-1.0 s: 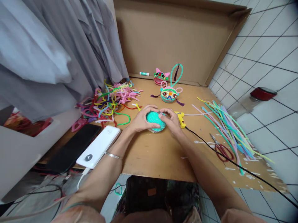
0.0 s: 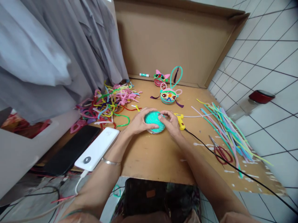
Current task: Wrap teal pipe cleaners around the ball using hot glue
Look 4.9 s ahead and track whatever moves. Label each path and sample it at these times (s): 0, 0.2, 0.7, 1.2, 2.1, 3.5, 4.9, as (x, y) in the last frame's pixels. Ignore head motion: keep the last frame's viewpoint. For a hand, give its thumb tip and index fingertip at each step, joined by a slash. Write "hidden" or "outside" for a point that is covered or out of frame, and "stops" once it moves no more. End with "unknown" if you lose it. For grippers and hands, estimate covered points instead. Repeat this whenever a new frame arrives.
teal pipe cleaner wrapped ball: (155, 121) (155, 122) (155, 122) (148, 115) (150, 117) stops
yellow hot glue gun: (180, 120) (180, 120) (180, 120) (175, 116) (172, 104) (169, 105) (169, 106)
left hand: (159, 127)/(157, 111) (158, 127)/(159, 113) (158, 128)/(158, 113) (152, 117)/(147, 106) (153, 120)/(151, 109) (151, 123)/(153, 110) (152, 123)/(153, 110)
right hand: (159, 116)/(160, 114) (159, 116)/(160, 114) (159, 114)/(160, 114) (170, 117)/(179, 121) (173, 111)/(178, 106) (171, 112)/(175, 108) (172, 113)/(175, 108)

